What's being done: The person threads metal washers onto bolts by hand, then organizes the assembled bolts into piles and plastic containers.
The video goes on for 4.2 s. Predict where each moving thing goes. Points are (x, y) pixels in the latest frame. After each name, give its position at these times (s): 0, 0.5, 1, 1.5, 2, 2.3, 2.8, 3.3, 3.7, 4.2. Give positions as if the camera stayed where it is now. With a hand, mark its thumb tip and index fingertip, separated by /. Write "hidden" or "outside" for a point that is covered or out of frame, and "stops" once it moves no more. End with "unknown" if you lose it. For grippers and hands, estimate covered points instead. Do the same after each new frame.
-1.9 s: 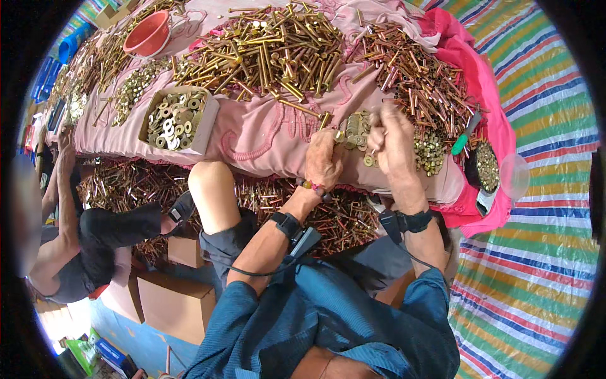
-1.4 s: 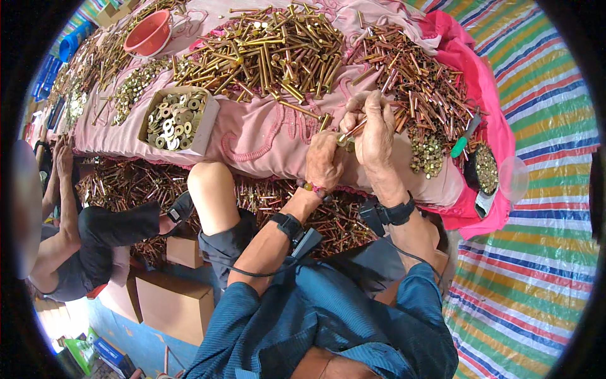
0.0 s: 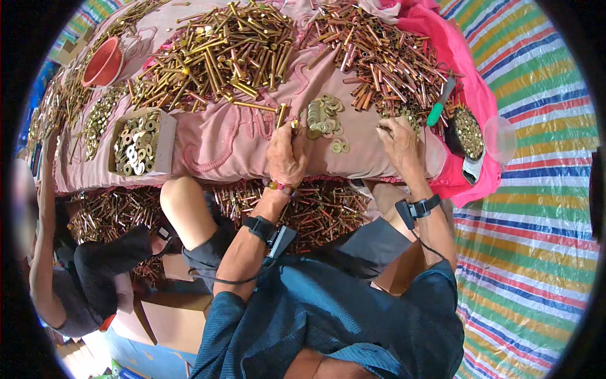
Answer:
brass-colored bolt: (281, 117) (281, 117) (281, 117) (281, 117) (281, 117) (281, 117) (281, 117) (272, 135) (269, 131) (285, 127)
small metal nut: (381, 127) (319, 124) (315, 117) (301, 126) (304, 126) (300, 124) hidden hidden hidden hidden
left hand: (298, 136)/(294, 122) (305, 139)/(300, 125) (312, 140)/(303, 123) (310, 145)/(305, 122) (309, 145)/(305, 128) (310, 144)/(307, 127) (318, 171)/(313, 157) (280, 138)/(275, 126) (279, 127)/(286, 131) (296, 132)/(294, 128)
right hand: (380, 131)/(382, 123) (320, 122)/(316, 111) (316, 121)/(309, 112) (304, 129)/(309, 115) (299, 124)/(313, 117) (292, 132)/(310, 123) (303, 119)/(301, 111) (292, 131)/(284, 123) (325, 133)/(327, 126) (319, 133)/(321, 127)

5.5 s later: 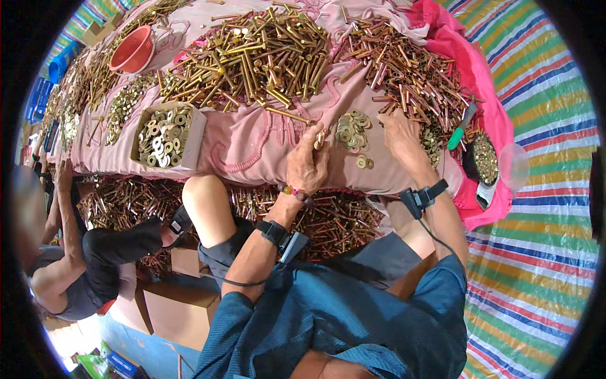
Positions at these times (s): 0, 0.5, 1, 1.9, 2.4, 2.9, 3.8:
copper-colored metal sleeve: hidden (378, 121) (348, 114) hidden hidden hidden hidden
small metal nut: hidden hidden hidden (400, 146) (344, 135) (328, 134) (329, 138)
left hand: (326, 144)/(320, 124) (326, 143)/(326, 136) (325, 148)/(326, 137) (322, 145)/(321, 128) (325, 149)/(327, 133) (325, 154)/(328, 134) (324, 156)/(327, 140)
right hand: (390, 130)/(383, 116) (382, 116)/(384, 110) (340, 117)/(347, 110) (396, 150)/(401, 150) (347, 136)/(344, 128) (329, 140)/(331, 126) (327, 142)/(333, 133)

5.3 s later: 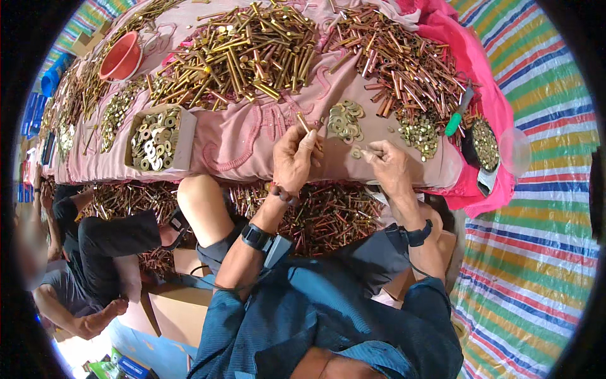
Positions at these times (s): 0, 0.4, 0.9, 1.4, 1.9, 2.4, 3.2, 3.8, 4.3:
long brass-colored bolt: (307, 130) (312, 125) (315, 127) (328, 124) (343, 111) (339, 116) (323, 122) (333, 124) hidden
flat metal washer: hidden (353, 130) (373, 122) (336, 115) (349, 114) (343, 115) (338, 126) (344, 121) hidden
left hand: (312, 133)/(318, 132) (318, 133)/(319, 131) (321, 135)/(321, 128) (331, 148)/(333, 126) (345, 136)/(342, 118) (343, 136)/(338, 120) (328, 141)/(322, 130) (337, 133)/(331, 124) (343, 135)/(334, 129)
right hand: (364, 153)/(369, 146) (353, 130)/(361, 121) (372, 118)/(371, 112) (339, 110)/(337, 103) (351, 106)/(350, 100) (346, 111)/(343, 104) (339, 126)/(337, 106) (346, 127)/(342, 119) (349, 129)/(348, 119)

